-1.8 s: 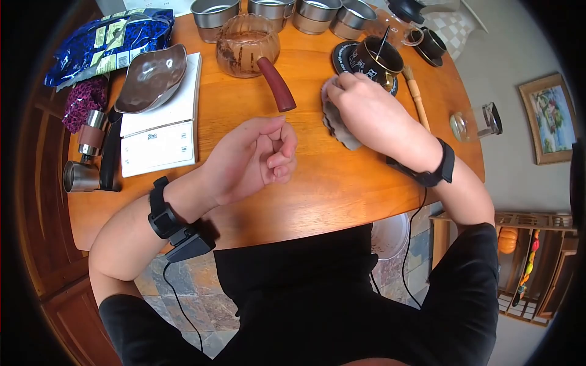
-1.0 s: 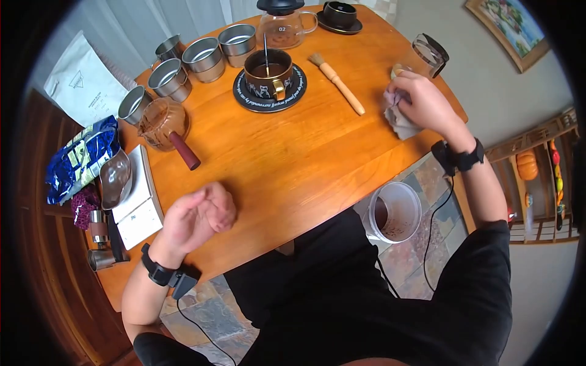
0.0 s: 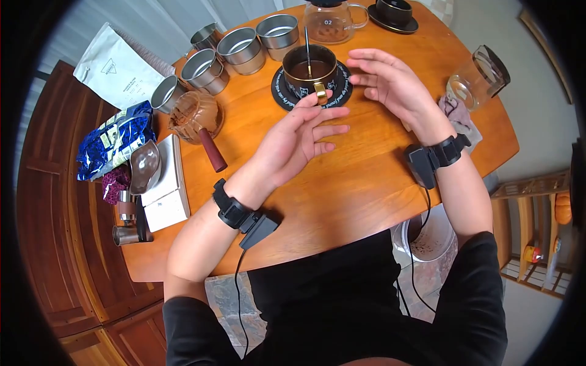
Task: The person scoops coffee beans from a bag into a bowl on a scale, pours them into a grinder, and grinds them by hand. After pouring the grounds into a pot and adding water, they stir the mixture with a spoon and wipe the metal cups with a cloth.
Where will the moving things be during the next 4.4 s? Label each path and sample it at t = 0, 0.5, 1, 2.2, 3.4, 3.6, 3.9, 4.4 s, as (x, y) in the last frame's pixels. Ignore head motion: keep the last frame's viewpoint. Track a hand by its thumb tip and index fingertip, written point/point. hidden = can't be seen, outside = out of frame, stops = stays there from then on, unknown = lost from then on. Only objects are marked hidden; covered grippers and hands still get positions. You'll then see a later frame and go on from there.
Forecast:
black cup with gold rim and handle: (309, 71) (314, 86) (313, 130) (320, 139) stops
black saucer with white lettering: (311, 86) (315, 100) (315, 140) (309, 149) stops
gold spoon with black handle: (308, 52) (313, 66) (309, 112) (341, 128) (339, 113) (339, 117) (339, 114) (335, 122)
left hand: (316, 105)/(333, 94) (320, 126)/(337, 112) (323, 187)/(341, 166) (322, 193)/(349, 181) stops
right hand: (363, 62)/(352, 56) (358, 64)/(348, 62) (351, 76)/(340, 83) (329, 102)/(326, 104) (323, 101)/(324, 103) (322, 105)/(323, 109) (321, 107)/(324, 109) (318, 112)/(318, 114)

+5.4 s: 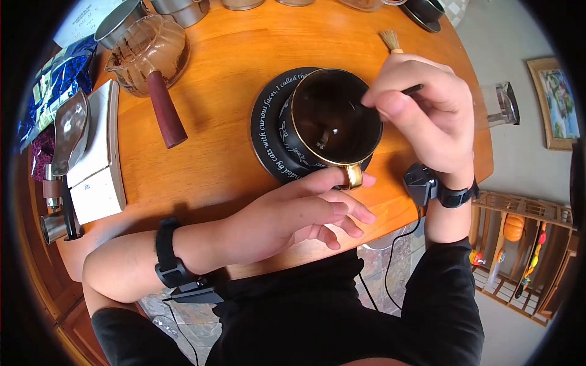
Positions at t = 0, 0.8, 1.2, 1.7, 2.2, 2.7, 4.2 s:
gold spoon with black handle: (366, 105) (362, 99) (352, 80) (361, 102) (383, 71) (370, 87) (367, 79)
right hand: (386, 90)/(379, 99) (383, 82)/(371, 81) (396, 52)/(384, 50) (405, 57)/(389, 61) (459, 42)/(434, 41) (421, 82)/(402, 70) (450, 62)/(418, 54)

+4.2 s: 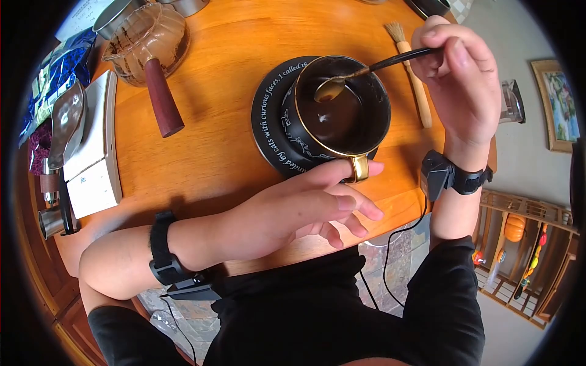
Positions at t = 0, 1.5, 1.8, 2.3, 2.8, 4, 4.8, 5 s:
black cup with gold rim and handle: (339, 109) (339, 117) (334, 114) (340, 102) (334, 101) (338, 98) stops
gold spoon with black handle: (375, 67) (475, 101) (499, 115) (445, 93) (435, 88) (434, 76) (429, 88) (434, 72)
left hand: (350, 195)/(369, 173) (359, 218)/(348, 221) (351, 216)/(347, 213) (352, 201)/(356, 207) (346, 186)/(343, 215) (342, 184)/(345, 213) (339, 185)/(350, 208) (338, 188)/(350, 208)
right hand: (462, 53)/(429, 43) (486, 90)/(489, 81) (499, 124)/(504, 110) (443, 118)/(453, 113) (464, 118)/(449, 101) (451, 71)/(442, 68) (445, 72)/(433, 67) (454, 68)/(443, 61)

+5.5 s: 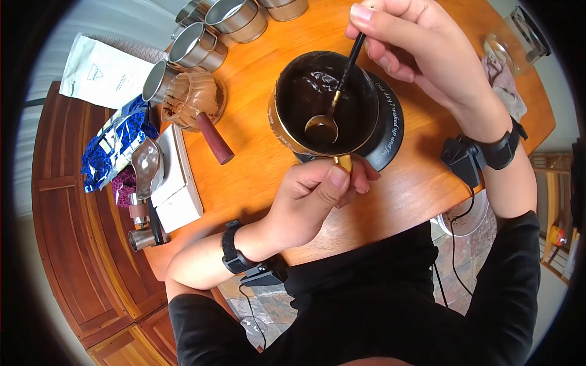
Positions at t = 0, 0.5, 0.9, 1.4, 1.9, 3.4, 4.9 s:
black cup with gold rim and handle: (324, 105) (326, 105) (327, 105) (330, 107) (328, 107) (353, 119) (342, 124)
gold spoon with black handle: (345, 76) (346, 49) (339, 53) (367, 66) (341, 79) (367, 50) (370, 67)
left hand: (336, 174)/(364, 194) (338, 176)/(363, 195) (336, 177)/(364, 194) (340, 177)/(367, 193) (341, 180)/(369, 192) (329, 166)/(332, 214) (352, 203)/(372, 209)
right hand: (356, 11)/(353, 35) outside (375, 24)/(356, 27) (365, 32)/(367, 45) (358, 14)/(352, 35) outside outside/(380, 3)

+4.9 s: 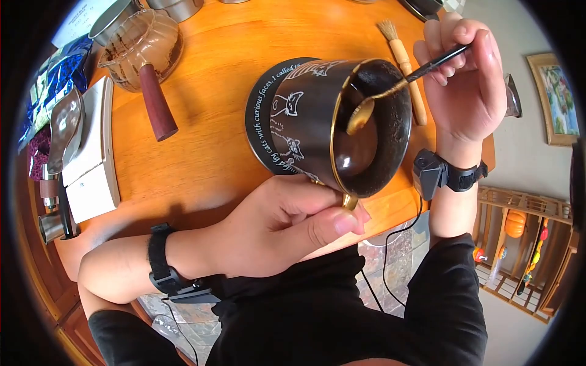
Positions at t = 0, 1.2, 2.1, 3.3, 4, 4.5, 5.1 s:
black cup with gold rim and handle: (348, 126) (345, 96) stops
gold spoon with black handle: (406, 81) (412, 74) (410, 75) (405, 71) (399, 44) (412, 60) (365, 72)
left hand: (352, 221)/(360, 227) (326, 179)/(349, 203) (328, 176)/(349, 203) (333, 178)/(349, 203) stops
right hand: (489, 46)/(463, 41) (433, 41)/(416, 44) (439, 40)/(417, 41) (427, 37)/(402, 42) (483, 25)/(460, 20) (463, 41)/(433, 37) (413, 25)/(396, 38)

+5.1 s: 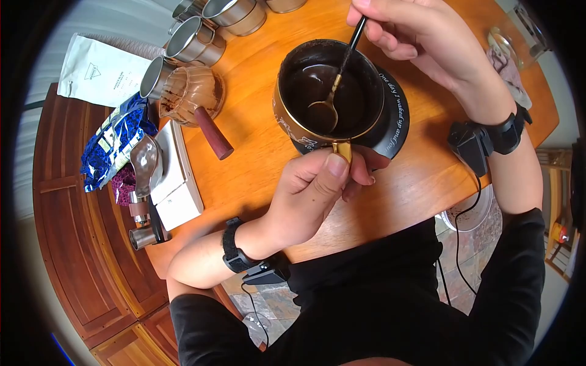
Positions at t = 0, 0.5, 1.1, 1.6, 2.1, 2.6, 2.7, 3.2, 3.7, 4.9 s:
gold spoon with black handle: (345, 62) (346, 35) (343, 33) (348, 43) (363, 57) (364, 58) (362, 59) (371, 56) (359, 57) (350, 67)
right hand: outside/(355, 19) outside outside outside outside/(361, 8) (353, 0)/(380, 18) (352, 1)/(383, 19) (350, 7)/(402, 23) (348, 19)/(356, 29) (353, 5)/(353, 25)

